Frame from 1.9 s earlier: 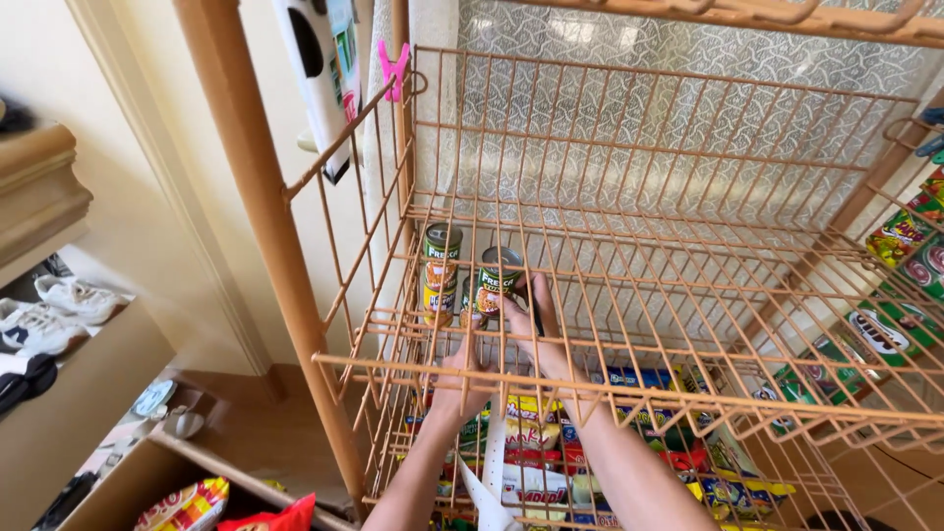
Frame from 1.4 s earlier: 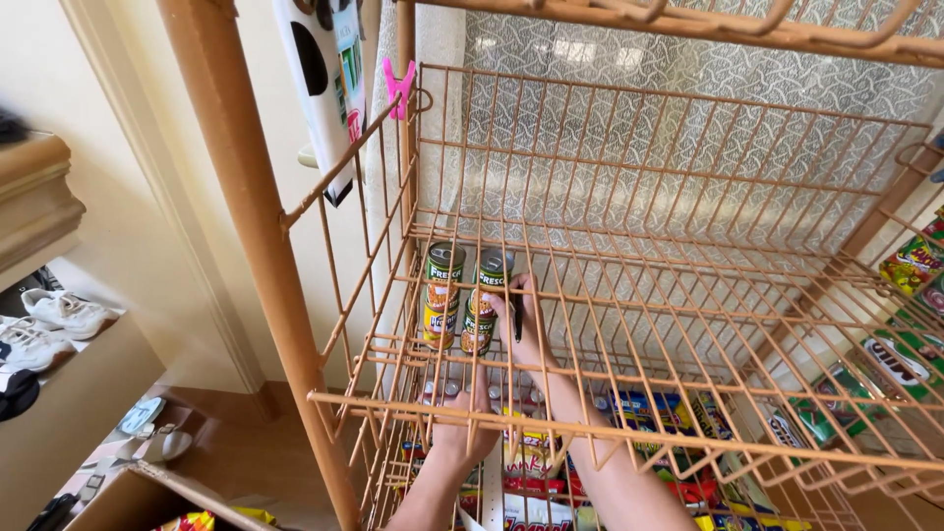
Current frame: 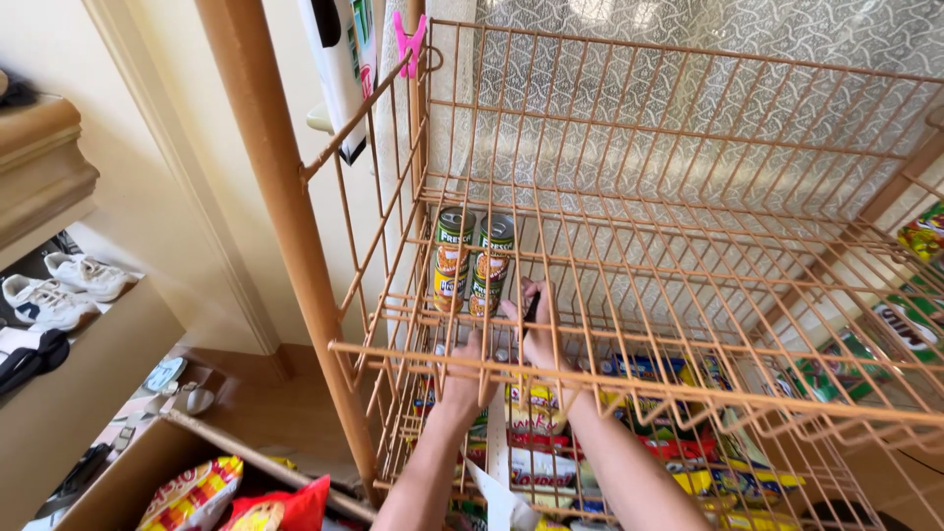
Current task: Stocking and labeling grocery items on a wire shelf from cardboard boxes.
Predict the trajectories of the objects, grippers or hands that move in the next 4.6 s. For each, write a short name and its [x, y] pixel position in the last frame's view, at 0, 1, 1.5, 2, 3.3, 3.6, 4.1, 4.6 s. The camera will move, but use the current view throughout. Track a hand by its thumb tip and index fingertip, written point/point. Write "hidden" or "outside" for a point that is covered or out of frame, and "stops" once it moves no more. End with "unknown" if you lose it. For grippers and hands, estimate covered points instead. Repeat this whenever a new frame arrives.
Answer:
black pen: [529, 313] outside outside outside hidden hidden hidden outside
white price label roll with trailing strip: [496, 479] outside outside outside outside outside outside outside
left hand: [491, 360]/[478, 343] outside outside outside outside outside outside outside
right hand: [503, 304]/[528, 294] outside outside outside outside unknown

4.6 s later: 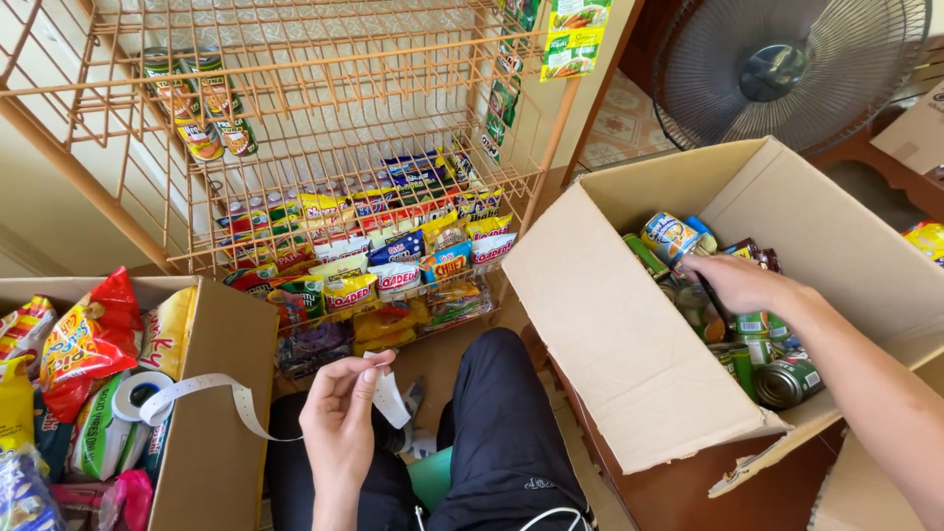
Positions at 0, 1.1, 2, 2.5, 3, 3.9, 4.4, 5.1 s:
green Fresca tuna can: [696, 302] [401, 327] [370, 343] [376, 351] [351, 365] [350, 405] [349, 403] [356, 405]
black pen: [712, 299] [460, 279] [403, 302] [414, 302] [419, 353] [491, 441] [475, 433] [478, 440]
white price label roll with trailing strip: [251, 423] [233, 451] [241, 444] [242, 440] [237, 448] stops
left hand: [371, 370]/[373, 364] [374, 358]/[375, 351] [381, 365]/[372, 355] [388, 364]/[339, 335] [350, 365]/[364, 337] [341, 371]/[357, 335] [346, 372]/[361, 348] [350, 372]/[368, 350]
right hand: [720, 289]/[696, 280] [415, 279]/[438, 266] [386, 285]/[397, 293] [390, 288]/[397, 296] [367, 368]/[393, 324] [387, 399]/[417, 414] [396, 382]/[423, 415] [397, 381]/[426, 416]

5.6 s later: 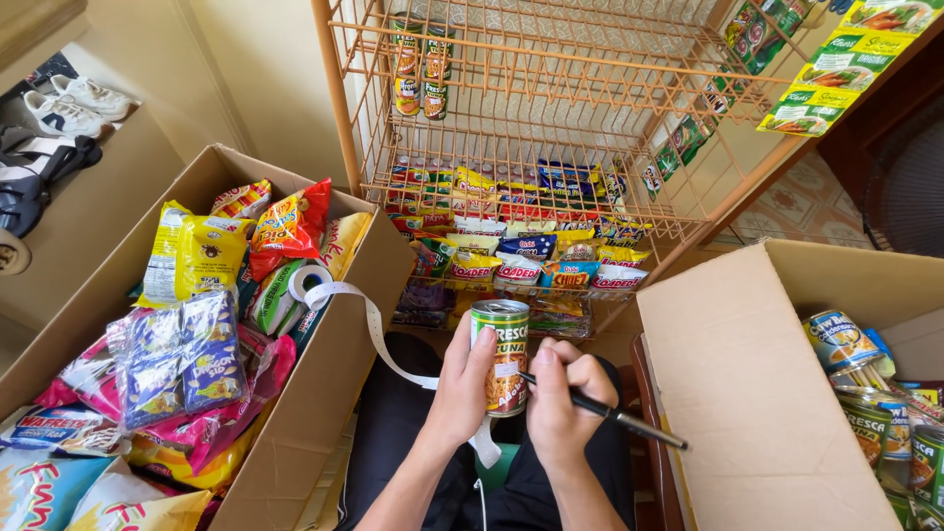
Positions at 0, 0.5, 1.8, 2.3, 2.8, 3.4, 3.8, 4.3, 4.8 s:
green Fresca tuna can: [500, 357] [471, 300] [476, 102] [471, 103] [468, 102] [456, 105] stops
black pen: [605, 412] [563, 354] [501, 121] [489, 122] [486, 124] [503, 136] [538, 229] [562, 362] [558, 438]
white price label roll with trailing strip: [386, 355] [367, 345] [438, 228] [436, 237] [430, 232] [430, 229] [359, 260] [367, 327] [367, 372]
left hand: [492, 328]/[509, 320] [452, 282]/[477, 269] [458, 161]/[456, 149] [457, 152]/[455, 152] [457, 147]/[452, 118] [457, 166]/[451, 148] [458, 213]/[457, 166] [498, 345]/[474, 293] [498, 396]/[490, 363]
right hand: [545, 351]/[557, 388] [504, 322]/[523, 311] [474, 123]/[489, 108] [465, 126]/[487, 112] [467, 128]/[481, 115] [480, 134]/[496, 128] [501, 197]/[509, 201] [511, 322]/[538, 313] [511, 391]/[544, 381]

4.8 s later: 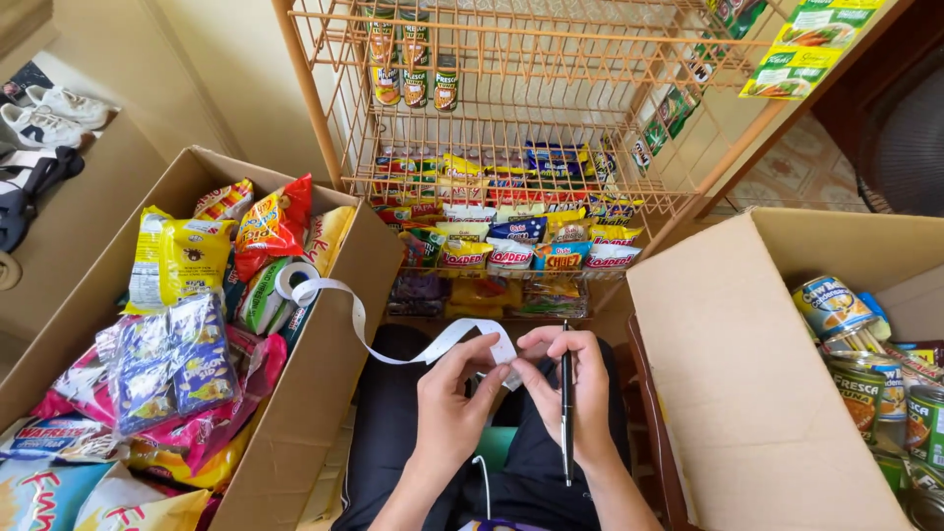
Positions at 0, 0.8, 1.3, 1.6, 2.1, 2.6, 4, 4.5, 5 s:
green Fresca tuna can: [855, 400] [855, 400] [855, 400] [855, 400] [855, 400] [855, 400] [850, 276] [646, 238] [530, 277]
black pen: [566, 406] [559, 418] [551, 422] [577, 433] outside outside [928, 254] [676, 184] [563, 211]
white price label roll with trailing strip: [373, 353] [368, 370] [375, 366] [380, 362] [513, 302] hidden [697, 336] [471, 288] [405, 302]
left hand: [505, 369]/[495, 337] [508, 376]/[496, 331] [519, 389]/[513, 338] [536, 388]/[539, 336] [684, 396]/[709, 326] [766, 381]/[879, 341] [699, 357]/[779, 283] [566, 343]/[632, 254] [486, 359]/[539, 279]
right hand: [517, 363]/[550, 352] [510, 365]/[538, 364] [529, 348]/[557, 360] [544, 362]/[567, 372] [875, 450]/outside [904, 360]/[905, 367] [890, 226]/[901, 241] [657, 167]/[662, 178] [553, 199]/[542, 216]

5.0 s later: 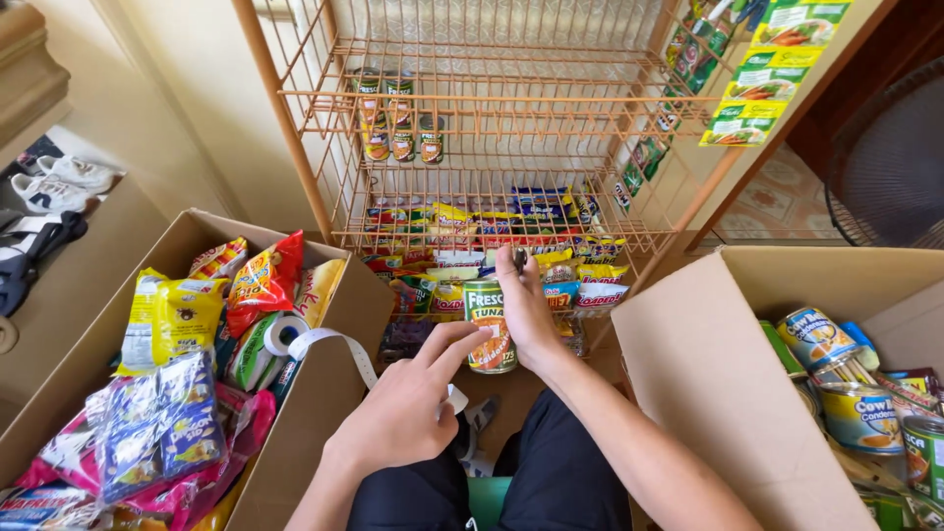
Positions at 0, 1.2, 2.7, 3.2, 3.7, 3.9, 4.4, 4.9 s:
green Fresca tuna can: [490, 326] [498, 351] [470, 387] [457, 380] [467, 394] stops
black pen: [519, 261] [536, 296] [525, 406] [572, 449] [532, 468] [550, 474] [546, 461] [538, 463]
white price label roll with trailing strip: [358, 358] [355, 386] [357, 409] [355, 398] [360, 406] [358, 400] stops
left hand: [440, 411]/[488, 331] [430, 430]/[488, 357] [459, 383]/[458, 347] [441, 373]/[448, 346] [456, 379]/[455, 358] [450, 376]/[467, 353] [437, 371]/[469, 362] [438, 370]/[466, 358]
right hand: [508, 252]/[502, 266] [528, 285]/[524, 299] [486, 390]/[511, 373] [539, 407]/[506, 391] [478, 407]/[496, 410] [487, 409]/[503, 437] [497, 393]/[503, 423] [486, 392]/[497, 425]

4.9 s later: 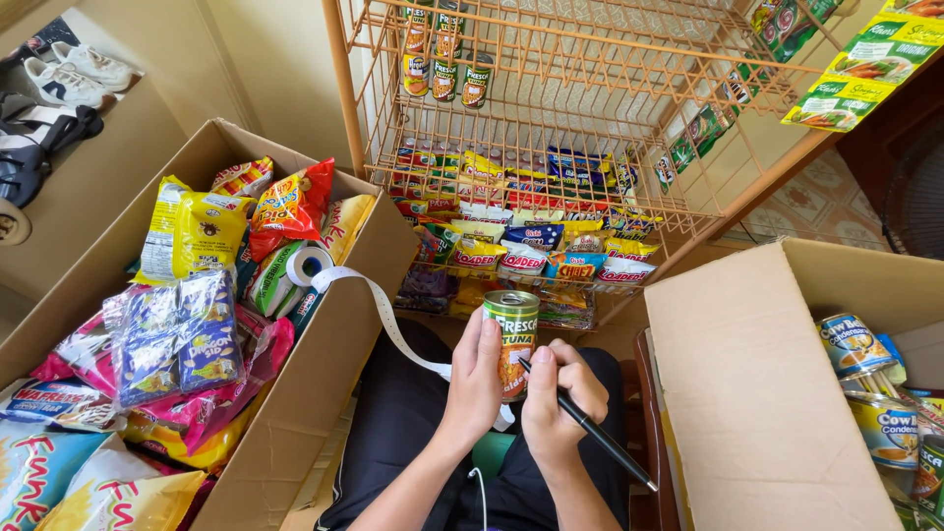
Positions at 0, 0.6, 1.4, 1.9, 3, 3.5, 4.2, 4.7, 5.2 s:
green Fresca tuna can: [512, 344] [515, 344] [503, 294] [530, 192] [503, 30] [494, 22] [493, 30] [482, 34] [482, 34]
black pen: [588, 425] [596, 427] [590, 350] [578, 259] [524, 64] [508, 59] [505, 74] [532, 141] [533, 288]
white price label roll with trailing strip: [398, 341] [402, 336] [393, 319] [389, 270] [464, 192] [474, 183] [471, 179] [463, 193] [382, 286]
left hand: [491, 320]/[517, 311] [490, 320]/[519, 313] [477, 278]/[509, 273] [522, 212]/[521, 176] [487, 104]/[476, 79] [492, 107]/[476, 73] [464, 100]/[464, 68] [470, 130]/[468, 118] [496, 255]/[481, 238]
right hand: [541, 348]/[547, 382] [553, 349]/[554, 384] [530, 321]/[547, 315] [518, 240]/[548, 228] [497, 56]/[515, 45] [481, 45]/[507, 38] [478, 64]/[511, 54] [507, 123]/[509, 129] [506, 256]/[522, 253]

